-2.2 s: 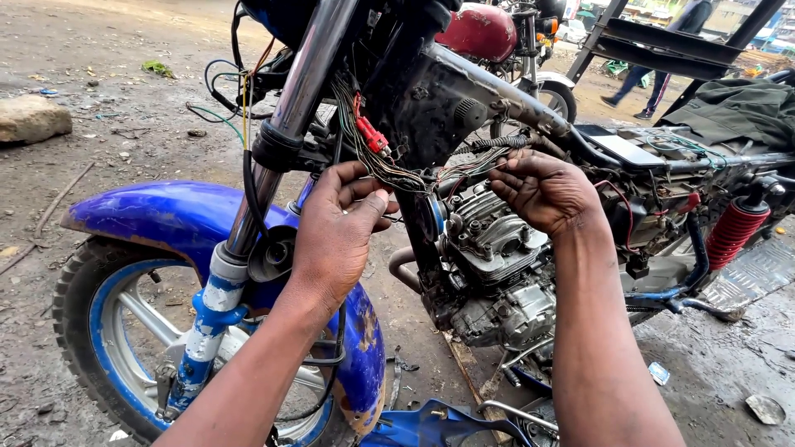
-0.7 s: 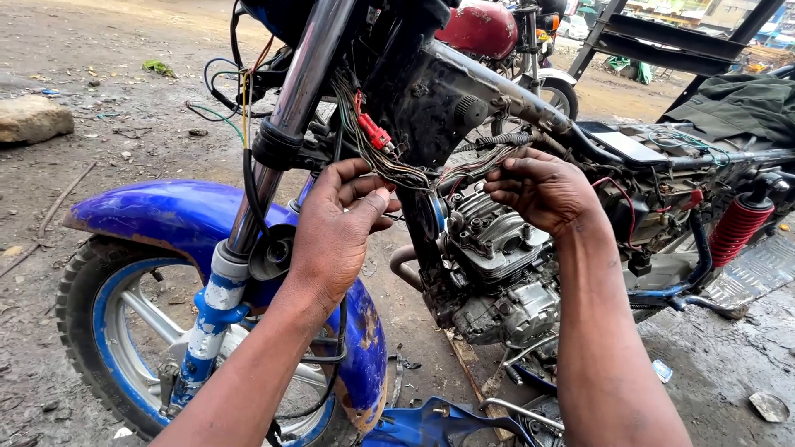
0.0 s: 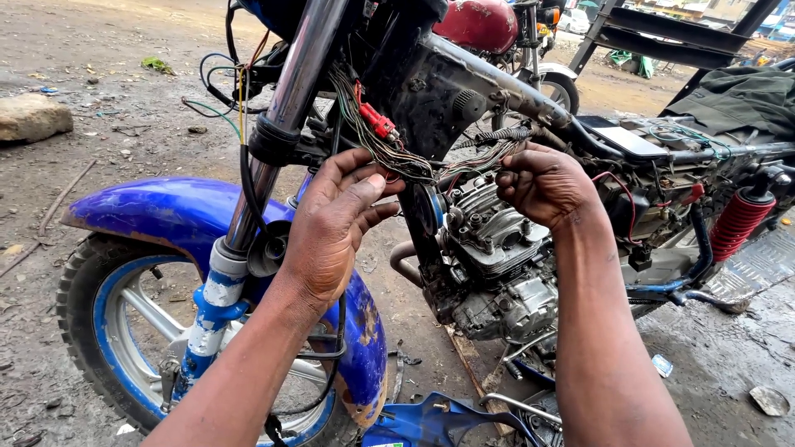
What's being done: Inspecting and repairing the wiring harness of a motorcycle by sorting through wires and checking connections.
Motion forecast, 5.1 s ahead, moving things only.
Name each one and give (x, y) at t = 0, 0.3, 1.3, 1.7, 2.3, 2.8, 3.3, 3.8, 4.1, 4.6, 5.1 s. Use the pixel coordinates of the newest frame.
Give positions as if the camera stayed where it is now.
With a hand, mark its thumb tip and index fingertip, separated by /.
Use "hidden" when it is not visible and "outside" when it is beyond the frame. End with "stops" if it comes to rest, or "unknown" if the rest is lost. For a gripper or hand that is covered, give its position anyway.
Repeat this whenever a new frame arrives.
multicolored wiring harness with red connector: (397, 156) (399, 154) (396, 157) (399, 152) (398, 157) (399, 151) (417, 122) (429, 105) (428, 111) (403, 138) (407, 135)
right hand: (509, 167)/(514, 158) (501, 177)/(504, 161) (466, 159)/(464, 153) (477, 144)/(477, 138) (444, 176)/(449, 155) (430, 186)/(442, 165) (489, 139)/(487, 137) (502, 105)/(492, 126) (499, 103)/(491, 126) (497, 104)/(486, 117) (470, 145)/(474, 129)

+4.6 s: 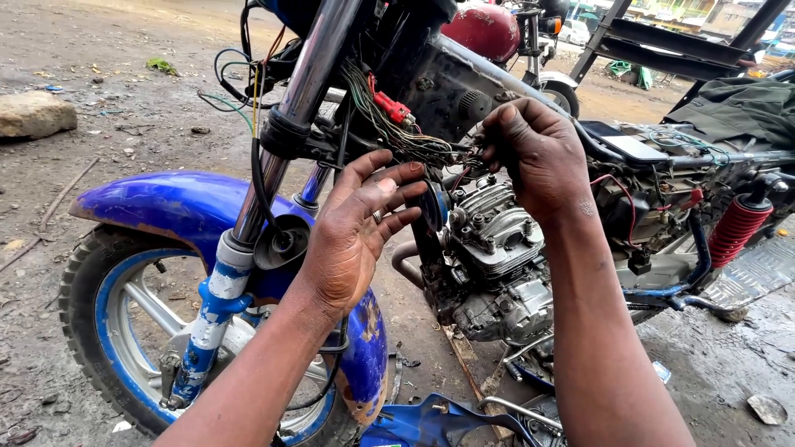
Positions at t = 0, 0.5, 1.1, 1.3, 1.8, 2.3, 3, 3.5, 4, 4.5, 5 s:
multicolored wiring harness with red connector: (410, 139) (415, 135) (392, 140) (385, 140) (381, 148) (389, 141) (400, 147) (400, 141) (394, 133) (386, 136) (393, 145)
left hand: (389, 186)/(391, 155) (378, 181)/(388, 148) (389, 183)/(397, 156) (396, 166)/(390, 153) (398, 172)/(384, 153) (404, 170)/(386, 134) (404, 170)/(393, 148) (403, 168)/(396, 134) (403, 148)/(397, 138) (399, 155)/(389, 133) (391, 151)/(388, 137)
right hand: (503, 106)/(492, 119) (477, 147)/(480, 131) (417, 146)/(426, 145) (409, 164)/(415, 150) (413, 143)/(412, 147) (410, 155)/(415, 147) (425, 151)/(434, 159) (424, 144)/(428, 141) (437, 143)/(423, 145) (402, 163)/(408, 149) (423, 148)/(419, 151)

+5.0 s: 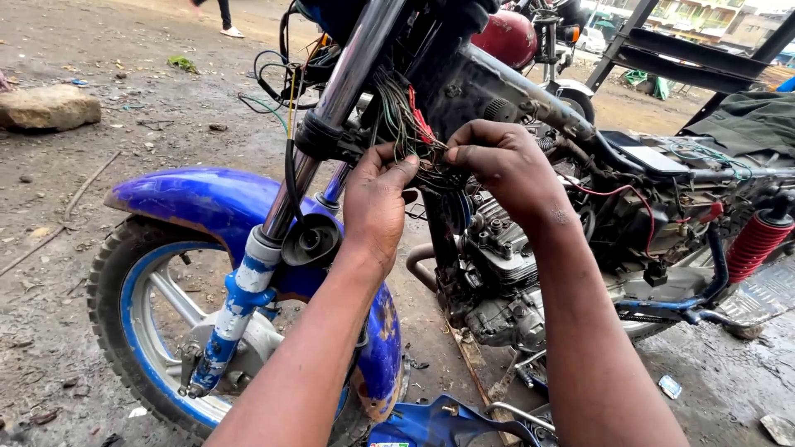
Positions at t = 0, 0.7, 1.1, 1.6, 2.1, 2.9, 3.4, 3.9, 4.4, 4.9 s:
multicolored wiring harness with red connector: (420, 151) (420, 155) (423, 156) (424, 156) (423, 159) (422, 153) (415, 154) (423, 139) (423, 143) (436, 139)
left hand: (417, 157)/(414, 143) (413, 159)/(413, 150) (413, 158)/(414, 151) (441, 175)/(418, 148) (435, 187)/(417, 147) (432, 173)/(423, 155) (433, 161)/(420, 153) (438, 147)/(436, 145) (432, 165)/(426, 146) (410, 154)/(420, 147)
right hand: (450, 156)/(446, 159) (444, 152)/(453, 147) (457, 166)/(465, 152) (449, 164)/(456, 153) (450, 170)/(457, 152) (451, 165)/(460, 138) (446, 169)/(443, 163) (458, 147)/(456, 135) (440, 156)/(443, 139) (464, 125)/(467, 121)

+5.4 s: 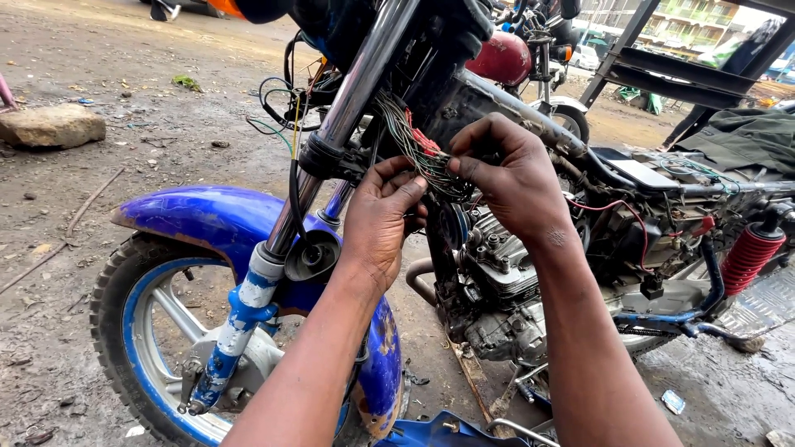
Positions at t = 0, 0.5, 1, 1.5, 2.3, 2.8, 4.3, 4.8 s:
left hand: (425, 180)/(412, 163) (416, 171)/(410, 167) (410, 193)/(411, 169) (426, 194)/(414, 171) (423, 182)/(413, 168) (424, 182)/(411, 168) (425, 189)/(406, 173) (429, 186)/(409, 169)
right hand: (443, 163)/(455, 149) (437, 185)/(439, 172) (448, 174)/(447, 163) (449, 171)/(449, 161) (453, 163)/(455, 153) (453, 165)/(455, 155) (463, 157)/(450, 154) (445, 185)/(437, 180)

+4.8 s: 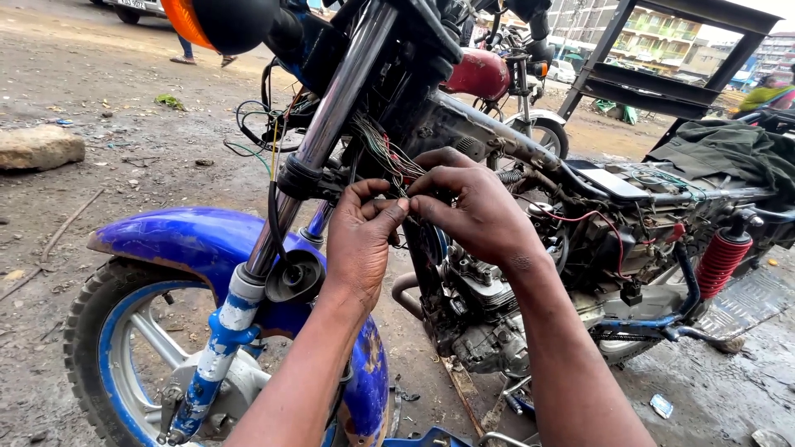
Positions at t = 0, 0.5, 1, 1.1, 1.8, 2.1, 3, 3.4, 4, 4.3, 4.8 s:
multicolored wiring harness with red connector: (397, 171) (402, 174) (414, 183) (417, 184) (414, 180) (402, 190) (375, 170) (384, 167) (383, 172) stops
left hand: (405, 203)/(385, 187) (402, 210)/(384, 185) (408, 209)/(393, 186) (408, 208)/(393, 185) (404, 212)/(394, 191) (393, 198)/(377, 169) (373, 195)/(350, 170) (364, 186)/(346, 161) (355, 183)/(345, 171) (348, 188)/(344, 166) (362, 178)/(349, 162)
right hand: (418, 202)/(410, 198) (418, 197)/(417, 199) (451, 186)/(443, 179) (452, 194)/(444, 185) (434, 170)/(442, 176) (434, 191)/(419, 177) (388, 157)/(385, 152) (408, 148)/(417, 142) (416, 152)/(424, 145) (415, 153)/(423, 146) (408, 155)/(411, 147)

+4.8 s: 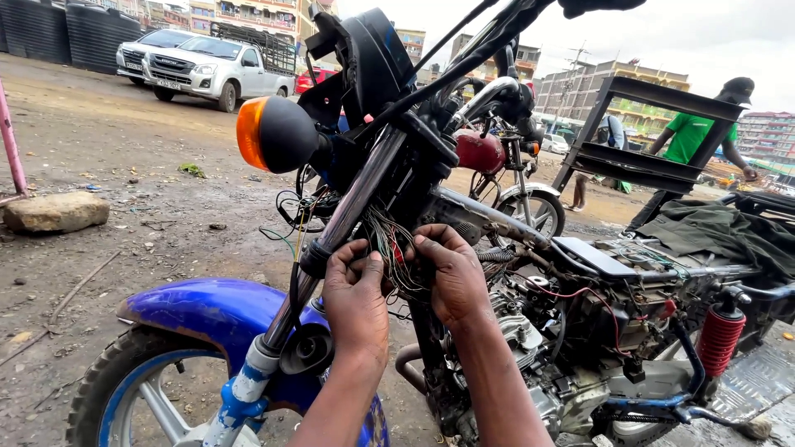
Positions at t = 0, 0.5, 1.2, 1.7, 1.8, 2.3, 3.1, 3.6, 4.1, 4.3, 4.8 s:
left hand: (376, 257)/(365, 243) (401, 273)/(378, 243) (389, 256)/(392, 248) (377, 265)/(393, 258) (381, 261)/(390, 252) (392, 255)/(371, 254) (373, 271)/(394, 261) (372, 266)/(388, 245) (395, 259)/(377, 235) (388, 261)/(390, 222) (391, 259)/(389, 230)
right hand: (415, 238)/(417, 231) (412, 245)/(415, 234) (395, 265)/(402, 254) (401, 251)/(403, 253) (399, 252)/(402, 255) (399, 254)/(402, 257) (394, 264)/(403, 253) (403, 259)/(405, 251) (408, 259)/(409, 248) (410, 258)/(409, 249) (423, 251)/(423, 244)

